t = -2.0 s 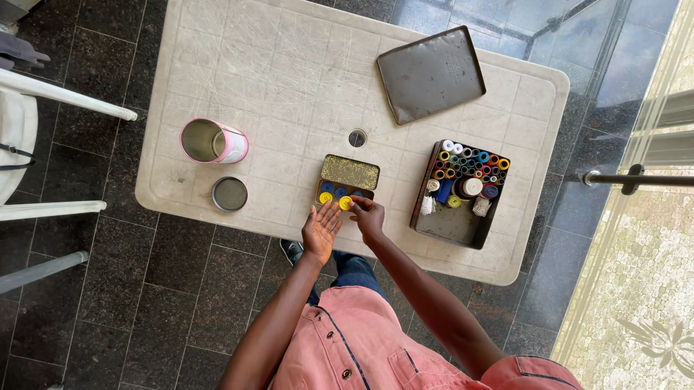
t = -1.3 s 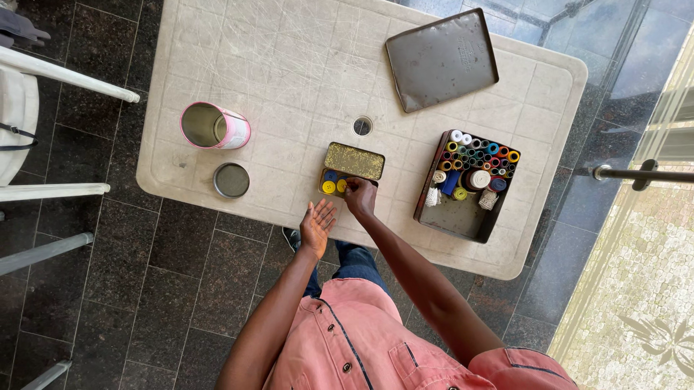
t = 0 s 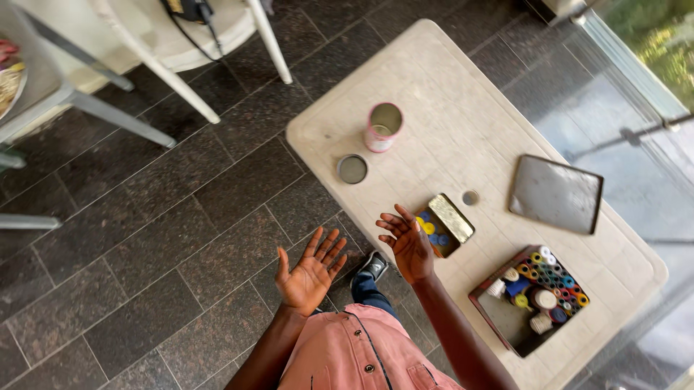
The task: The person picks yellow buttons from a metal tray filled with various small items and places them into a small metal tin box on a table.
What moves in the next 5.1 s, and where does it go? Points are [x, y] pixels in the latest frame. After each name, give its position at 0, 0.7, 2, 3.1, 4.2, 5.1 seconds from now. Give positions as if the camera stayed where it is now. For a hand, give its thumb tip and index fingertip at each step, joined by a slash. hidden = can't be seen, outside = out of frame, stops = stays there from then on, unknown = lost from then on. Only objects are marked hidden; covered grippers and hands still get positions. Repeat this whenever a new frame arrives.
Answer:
left hand: [275, 248]/[323, 228] outside/[123, 371] outside outside outside outside
right hand: [417, 225]/[395, 208] [206, 334]/[193, 311] outside outside outside outside

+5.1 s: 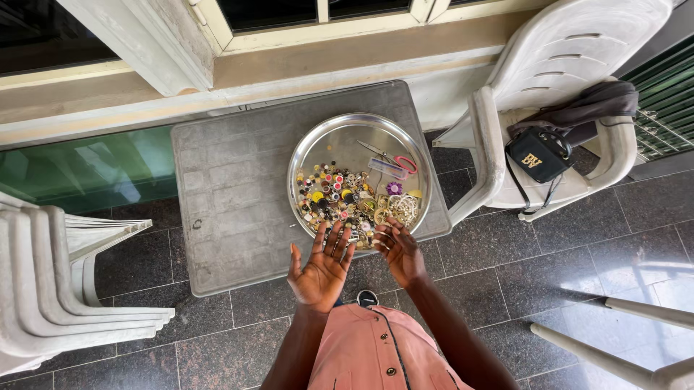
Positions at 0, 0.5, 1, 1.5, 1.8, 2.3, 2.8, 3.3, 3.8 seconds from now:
yellow button: [363, 195] [363, 195] [353, 194] [356, 196] [360, 196] [360, 194] [361, 196] [372, 198] [436, 238]
left hand: [292, 243]/[326, 220] [272, 198]/[304, 183] [257, 202]/[287, 187] [264, 196]/[293, 183] [265, 195]/[293, 183] [267, 194]/[296, 183] [281, 192]/[308, 184] [324, 186]/[349, 186] [379, 204]/[408, 210]
right hand: [397, 229]/[388, 217] [357, 196]/[358, 189] [357, 201]/[353, 188] [355, 200]/[357, 191] [352, 203]/[358, 194] [352, 197]/[361, 196] [362, 187]/[358, 188] [400, 200]/[378, 189] [469, 259]/[446, 230]

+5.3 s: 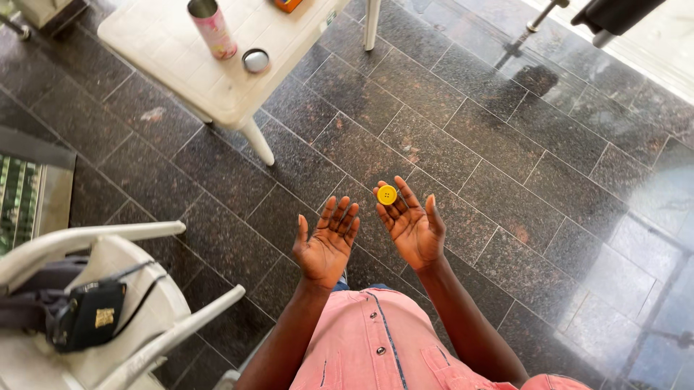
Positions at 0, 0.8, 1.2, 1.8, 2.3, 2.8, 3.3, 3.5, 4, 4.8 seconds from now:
yellow button: [387, 195] [484, 153] [507, 148] [517, 103] [494, 18] outside outside outside outside outside
left hand: [299, 215]/[334, 198] [390, 149]/[427, 149] [420, 134]/[455, 137] [430, 99]/[462, 102] [412, 30]/[443, 30] outside outside outside outside outside
right hand: [435, 195]/[397, 177] [529, 174]/[490, 153] [550, 170]/[510, 148] [558, 120]/[518, 109] [532, 30]/[496, 29] outside outside outside outside outside

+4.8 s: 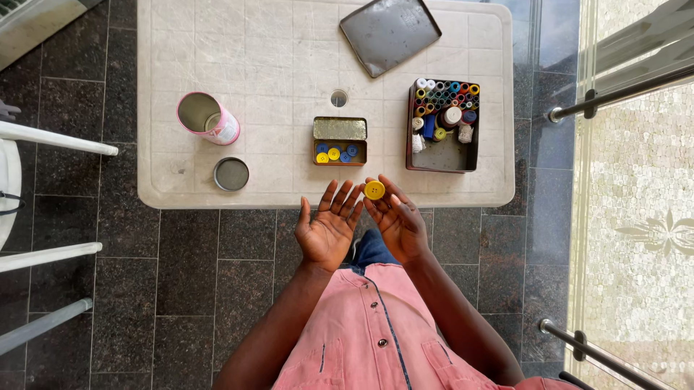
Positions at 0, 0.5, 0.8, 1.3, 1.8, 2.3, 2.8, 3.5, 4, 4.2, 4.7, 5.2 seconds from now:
yellow button: [374, 190] [367, 164] [369, 162] [358, 164] [345, 157] [352, 165] [352, 165] [352, 165] [352, 165] [352, 165] hidden hidden
left hand: [301, 199]/[336, 182] [306, 158]/[336, 145] [321, 149]/[346, 140] [325, 153]/[344, 148] [326, 158]/[341, 154] [325, 155]/[342, 152] [321, 148]/[347, 132] [259, 254]/[278, 207] outside outside outside outside
right hand: [397, 198]/[381, 177] [379, 154]/[372, 140] [380, 147]/[374, 137] [365, 147]/[362, 141] [357, 136]/[355, 134] [365, 131]/[363, 132] [417, 117]/[391, 115] [362, 172]/[326, 164] [242, 378]/[208, 368] outside outside outside

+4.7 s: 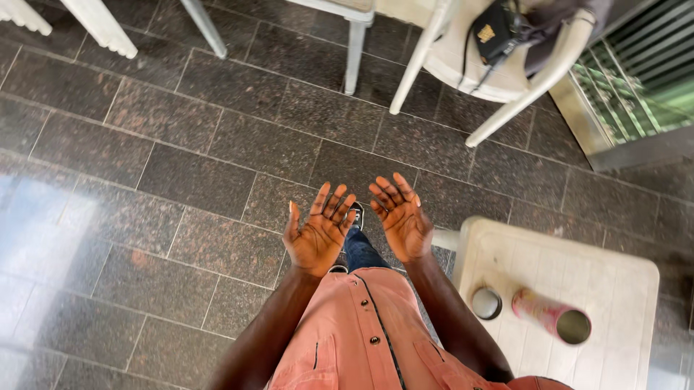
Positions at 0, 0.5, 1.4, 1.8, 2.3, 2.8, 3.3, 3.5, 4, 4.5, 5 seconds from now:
left hand: [291, 205]/[329, 185] [283, 134]/[317, 114] [206, 16]/[239, 6] outside outside outside outside outside outside outside outside
right hand: [419, 204]/[395, 176] [410, 114]/[387, 100] outside outside outside outside outside outside outside outside outside

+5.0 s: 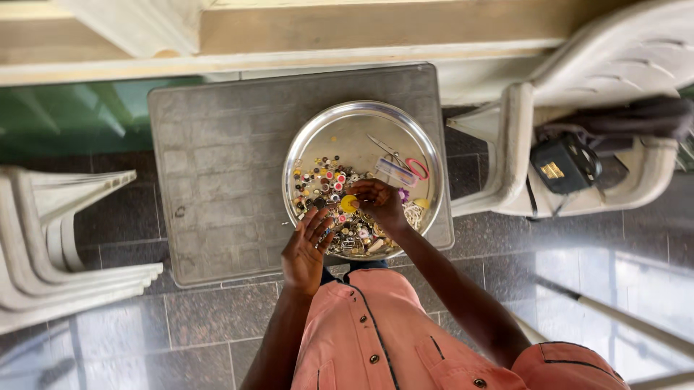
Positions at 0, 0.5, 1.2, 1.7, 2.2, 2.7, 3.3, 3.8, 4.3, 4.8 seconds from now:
yellow button: [349, 204] [371, 228] [406, 273] [468, 373] outside outside outside outside outside outside
left hand: [297, 225]/[314, 208] [326, 237]/[346, 216] [346, 255]/[377, 247] [432, 325]/[458, 329] outside outside outside outside outside outside
right hand: [354, 203]/[355, 184] [376, 228]/[371, 217] [435, 289]/[418, 261] outside/[478, 364] outside outside outside outside outside outside

